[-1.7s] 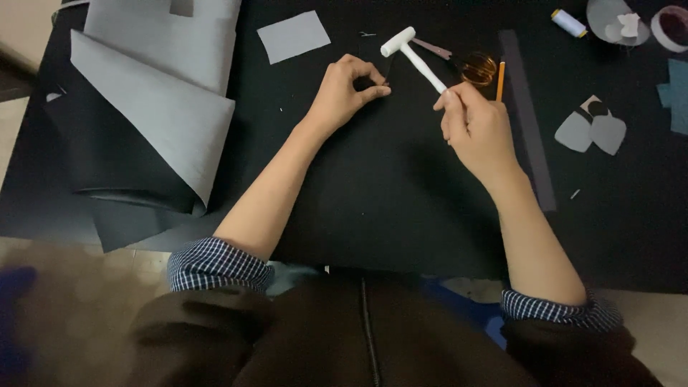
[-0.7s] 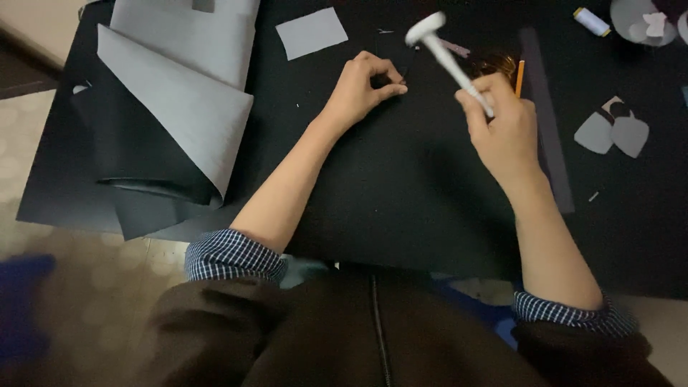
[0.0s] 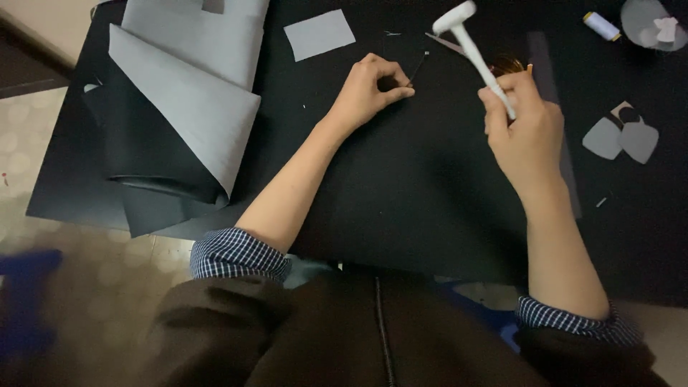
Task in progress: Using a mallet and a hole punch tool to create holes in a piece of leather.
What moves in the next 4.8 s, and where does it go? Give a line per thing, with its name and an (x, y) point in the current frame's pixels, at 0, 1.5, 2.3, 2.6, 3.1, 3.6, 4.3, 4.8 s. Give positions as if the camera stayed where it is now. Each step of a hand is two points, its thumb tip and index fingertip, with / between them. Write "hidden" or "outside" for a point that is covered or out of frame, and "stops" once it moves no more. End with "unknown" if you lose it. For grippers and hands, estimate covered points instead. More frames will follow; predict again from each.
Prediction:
white mallet: (474, 54) (466, 63) (470, 57) (468, 57) (472, 56) (461, 61) (459, 64) (451, 72)
right hand: (486, 93)/(488, 94) (482, 93)/(485, 91) (488, 89)/(492, 88) (488, 88)/(490, 87) (486, 87)/(486, 86) (478, 91)/(479, 89) (474, 89)/(476, 90) (466, 97)/(464, 109)

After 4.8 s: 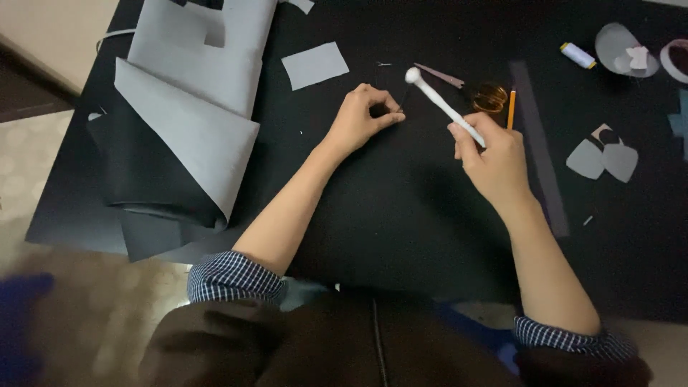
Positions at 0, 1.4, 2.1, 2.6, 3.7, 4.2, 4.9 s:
white mallet: (439, 101) (444, 95) (451, 87) (448, 91) (495, 75) (491, 131) (461, 143)
thin dark metal hole punch: (406, 97) (406, 97) (406, 97) (406, 96) (408, 96) (442, 132) (436, 145)
left hand: (403, 119)/(397, 115) (403, 119)/(398, 117) (402, 119)/(399, 117) (404, 119)/(398, 117) (405, 122)/(396, 118) (432, 154)/(427, 146) (422, 154)/(424, 138)
right hand: (453, 124)/(452, 134) (459, 127)/(455, 124) (467, 123)/(464, 116) (463, 125)/(461, 120) (511, 109)/(513, 96) (469, 114)/(460, 105) (437, 128)/(435, 143)

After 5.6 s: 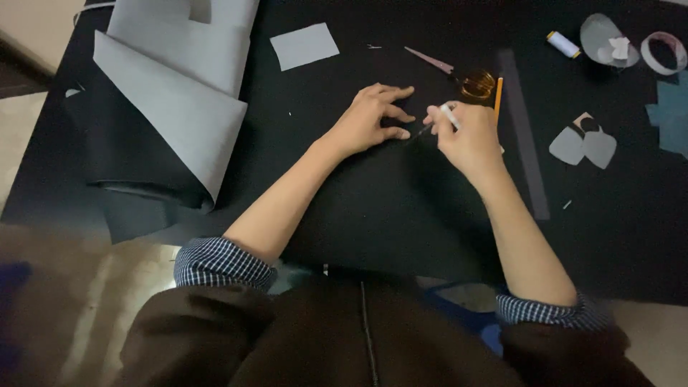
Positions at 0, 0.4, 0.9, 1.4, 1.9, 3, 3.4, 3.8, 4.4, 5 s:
white mallet: (457, 123) (452, 129) (453, 125) (452, 126) (459, 125) (454, 123) (455, 121) (451, 122) (508, 113) (445, 141)
thin dark metal hole punch: (427, 128) (424, 132) (423, 129) (434, 119) (446, 114) (438, 113) (436, 110) (432, 112) (414, 85) (408, 81)
left hand: (408, 138)/(410, 120) (410, 136)/(411, 121) (405, 132)/(415, 119) (406, 131)/(420, 121) (407, 132)/(421, 120) (408, 117)/(416, 103) (418, 123)/(433, 99) (424, 132)/(429, 121) (406, 112)/(405, 104) (402, 110)/(397, 106)
right hand: (430, 107)/(431, 126) (427, 117)/(428, 136) (424, 114)/(422, 130) (427, 112)/(425, 123) (436, 108)/(432, 118) (423, 119)/(427, 129) (422, 116)/(426, 127) (420, 111)/(430, 133) (567, 93)/(533, 84) (468, 96)/(439, 107)

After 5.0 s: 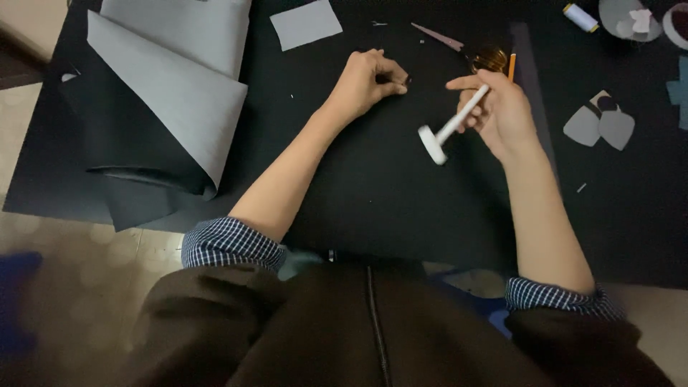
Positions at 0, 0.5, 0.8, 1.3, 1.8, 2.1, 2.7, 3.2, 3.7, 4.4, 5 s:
white mallet: (454, 123) (441, 50) (440, 52) (470, 33) (480, 25) (476, 28) (453, 49) (496, 20) (448, 47) (455, 40) (443, 54)
right hand: (479, 74)/(448, 86) (469, 81)/(449, 80) (463, 86)/(449, 92) (490, 77)/(479, 73) (510, 70)/(497, 66) (504, 71)/(491, 70) (480, 77)/(471, 85) (499, 74)/(487, 75) (473, 85)/(463, 93) (477, 83)/(467, 92) (461, 91)/(458, 105)

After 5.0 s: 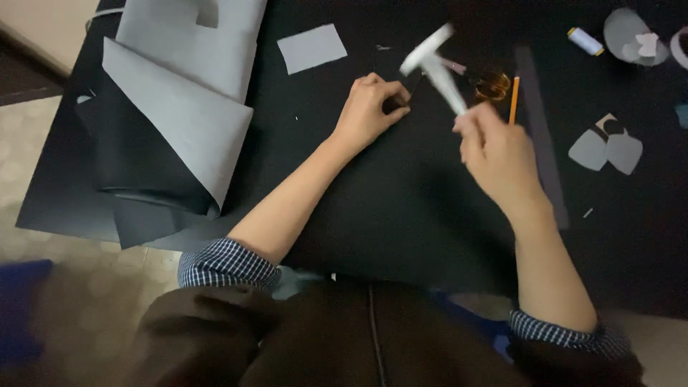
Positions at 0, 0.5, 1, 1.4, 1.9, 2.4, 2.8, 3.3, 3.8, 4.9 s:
white mallet: (444, 83) (468, 69) (485, 102) (494, 108) (480, 81) (500, 53) (450, 84) (512, 55) (459, 84) (455, 91)
thin dark metal hole punch: (415, 89) (417, 88) (417, 92) (422, 103) stops
right hand: (461, 119)/(459, 132) (494, 100)/(488, 100) (501, 95)/(496, 90) (519, 93)/(517, 88) (510, 104)/(514, 91) (493, 101)/(476, 95) (465, 129)/(461, 123) (513, 101)/(492, 104) (482, 118)/(468, 131) (486, 123)/(473, 129)

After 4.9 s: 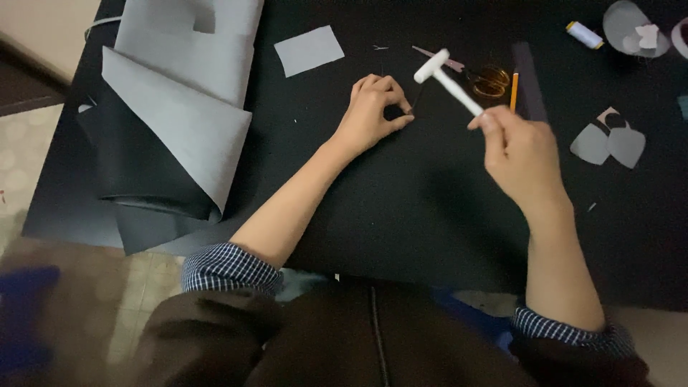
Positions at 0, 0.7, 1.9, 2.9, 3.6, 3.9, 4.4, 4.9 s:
white mallet: (454, 89) (468, 81) (457, 102) (478, 95) (456, 111) (441, 119) (450, 102) (537, 65)
thin dark metal hole punch: (418, 98) (419, 97) (432, 125) (448, 123) (437, 128) (426, 126) (437, 120) (430, 104)
left hand: (412, 120)/(411, 113) (412, 121)/(409, 114) (413, 127)/(432, 124) (418, 135)/(430, 126) (414, 133)/(431, 124) (413, 130)/(433, 126) (439, 131)/(435, 131) (428, 114)/(427, 114)
right hand: (486, 120)/(473, 127) (497, 113)/(481, 111) (442, 106)/(435, 122) (459, 98)/(449, 118) (444, 114)/(442, 119) (440, 122)/(435, 124) (438, 108)/(439, 123) (507, 81)/(501, 86)

